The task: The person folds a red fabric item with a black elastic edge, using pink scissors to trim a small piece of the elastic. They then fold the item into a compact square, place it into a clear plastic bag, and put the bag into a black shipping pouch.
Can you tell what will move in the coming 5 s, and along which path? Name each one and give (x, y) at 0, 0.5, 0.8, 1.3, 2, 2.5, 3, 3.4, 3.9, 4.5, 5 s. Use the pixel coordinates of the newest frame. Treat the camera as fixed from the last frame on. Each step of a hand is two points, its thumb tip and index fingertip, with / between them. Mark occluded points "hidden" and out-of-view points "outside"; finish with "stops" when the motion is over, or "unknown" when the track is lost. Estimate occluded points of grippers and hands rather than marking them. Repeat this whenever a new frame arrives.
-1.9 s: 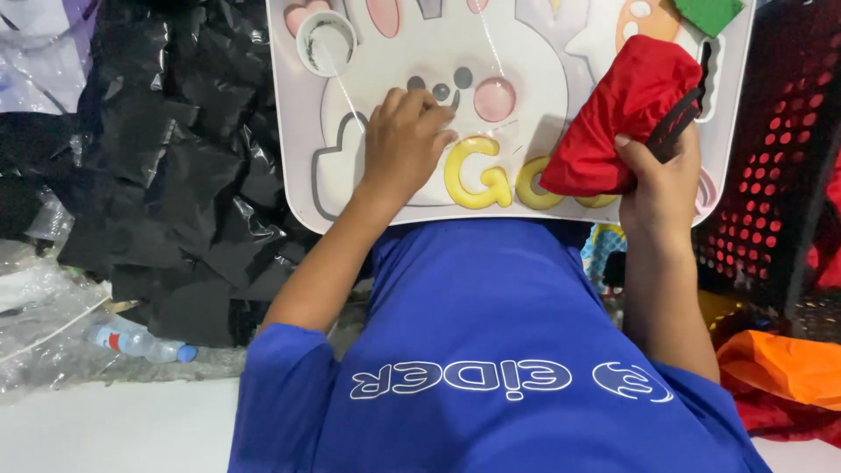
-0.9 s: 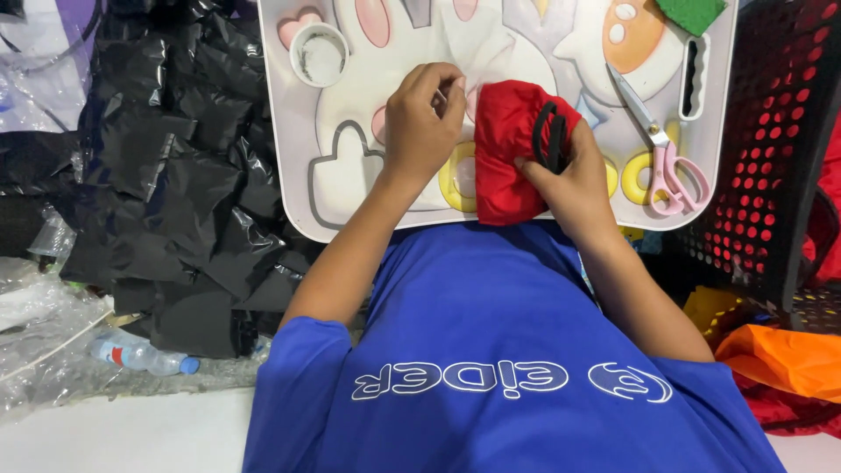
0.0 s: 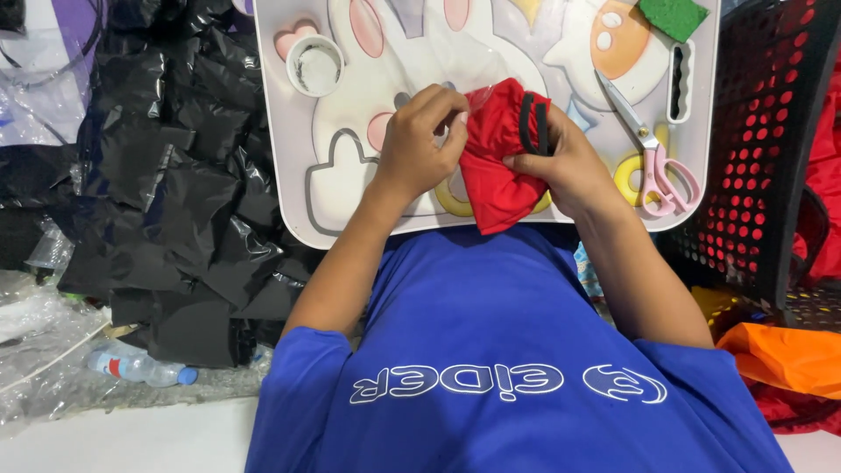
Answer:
red fabric item with black elastic: (505, 151) (501, 135) (506, 131) (507, 105) (500, 96) (482, 89) (471, 82) (471, 71) (479, 72) (478, 77) (471, 106)
clear plastic bag: (467, 79) (440, 96) (437, 113) (450, 97) (454, 76) (457, 74) (467, 82) (478, 89) (482, 105) (488, 110) (502, 127)
left hand: (459, 119)/(464, 115) (460, 158)/(446, 123) (447, 182)/(453, 154) (469, 166)/(478, 135) (476, 143)/(426, 96) (469, 128)/(441, 104) (472, 123)/(455, 110) (472, 120)/(454, 104) (488, 150)/(458, 121) (532, 139)/(539, 81) (446, 80)/(410, 42)
right hand: (514, 164)/(512, 113) (492, 148)/(518, 112) (509, 144)/(523, 110) (510, 114)/(529, 97) (515, 103)/(524, 87) (500, 106)/(508, 106) (493, 104)/(506, 106) (496, 112)/(506, 103) (505, 115)/(516, 79) (516, 142)/(510, 99) (522, 140)/(507, 99)

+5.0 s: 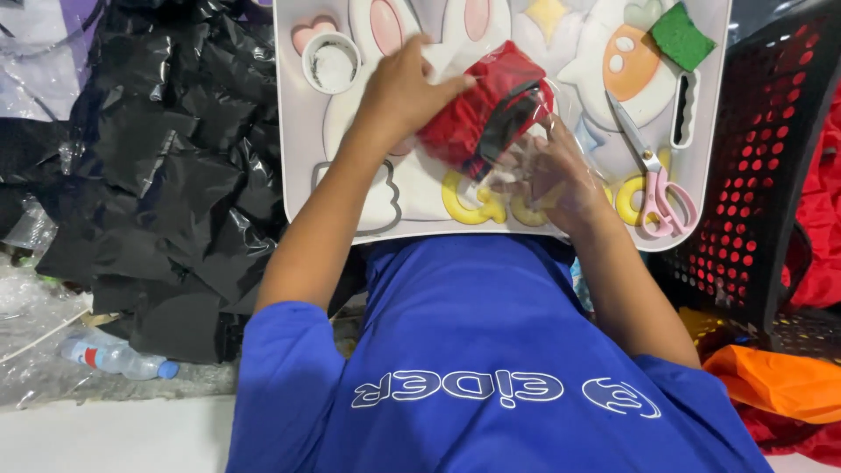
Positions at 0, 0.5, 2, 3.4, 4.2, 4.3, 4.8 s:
red fabric item with black elastic: (486, 110) (471, 135) (483, 111) (473, 130) (470, 162) (470, 159) (482, 161)
clear plastic bag: (515, 134) (516, 145) (499, 96) (489, 106) (472, 137) (471, 134) (475, 127)
left hand: (464, 83)/(431, 44) (465, 125)/(468, 89) (445, 109)/(442, 90) (409, 91)/(442, 85) (411, 64)/(432, 63) (411, 59)/(428, 58) (479, 180)/(480, 112)
right hand: (536, 147)/(522, 107) (545, 161)/(520, 130) (568, 116)/(572, 86) (624, 41)/outside (516, 154)/(542, 114) (496, 170)/(513, 123) (495, 185)/(513, 121)

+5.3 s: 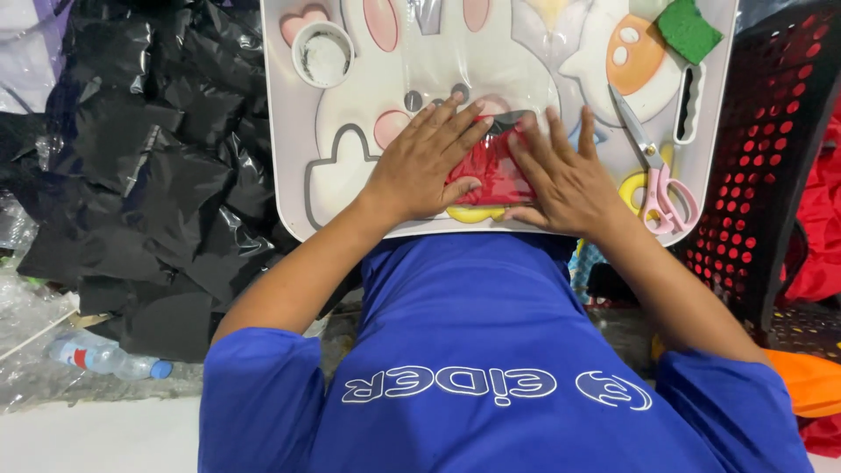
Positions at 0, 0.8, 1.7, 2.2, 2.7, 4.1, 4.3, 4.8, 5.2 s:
red fabric item with black elastic: (491, 163) (488, 165) (494, 60) (509, 58) stops
clear plastic bag: (484, 126) (487, 119) (497, 51) (514, 53) stops
left hand: (482, 183)/(489, 117) (446, 242)/(467, 138) (449, 59)/(431, 43) (467, 50)/outside (487, 60)/(491, 2) (485, 63)/(484, 11) (493, 69)/(486, 13) (470, 49)/(475, 15) (472, 53)/(476, 17)
right hand: (503, 214)/(509, 138) (531, 191)/(512, 150) (559, 52)/(574, 31) (499, 66)/(517, 2) (497, 70)/(516, 9) (584, 8)/outside outside outside outside

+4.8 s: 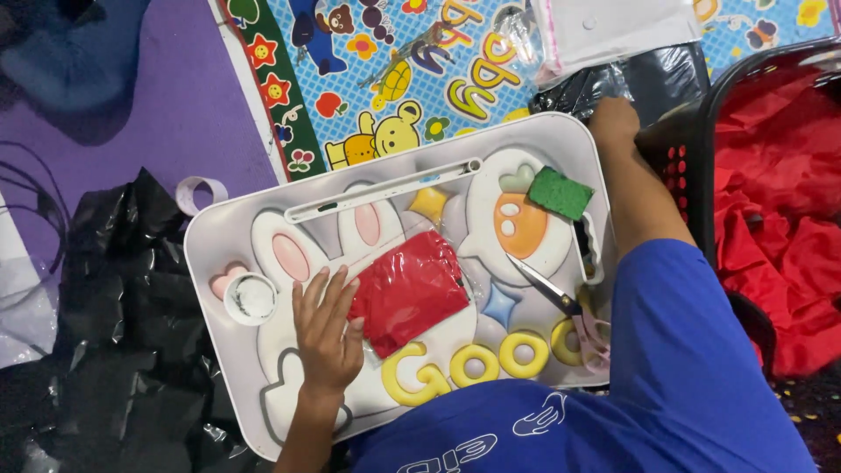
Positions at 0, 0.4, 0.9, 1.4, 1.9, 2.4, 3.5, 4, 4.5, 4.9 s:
red fabric item with black elastic: (409, 292) (409, 292) (409, 292) (409, 292) (409, 292) (439, 347) (396, 378) (389, 359) (379, 390) (372, 394)
clear plastic bag: (413, 290) (413, 290) (413, 290) (413, 290) (413, 290) (438, 340) (398, 379) (392, 360) (382, 390) (375, 394)
black shipping pouch: (628, 84) (626, 84) (599, 89) (404, 249) (264, 318) (267, 331) (299, 349) (283, 356) (278, 359) (290, 339)
left hand: (361, 309)/(358, 280) (365, 308)/(360, 279) (360, 307)/(361, 283) (429, 298)/(306, 270) (262, 346)/(250, 332) (270, 363)/(253, 350) (341, 383)/(335, 379) (341, 389)/(338, 383) (308, 405)/(292, 372) (334, 366)/(315, 347)
right hand: (606, 110)/(606, 113) (613, 102)/(609, 108) (654, 36)/(656, 39) (419, 218)/(406, 228) (405, 316)/(374, 274) (443, 343)/(447, 316) (396, 353)/(406, 338) (378, 368)/(406, 320) (378, 394)/(371, 350) (383, 416)/(380, 345)

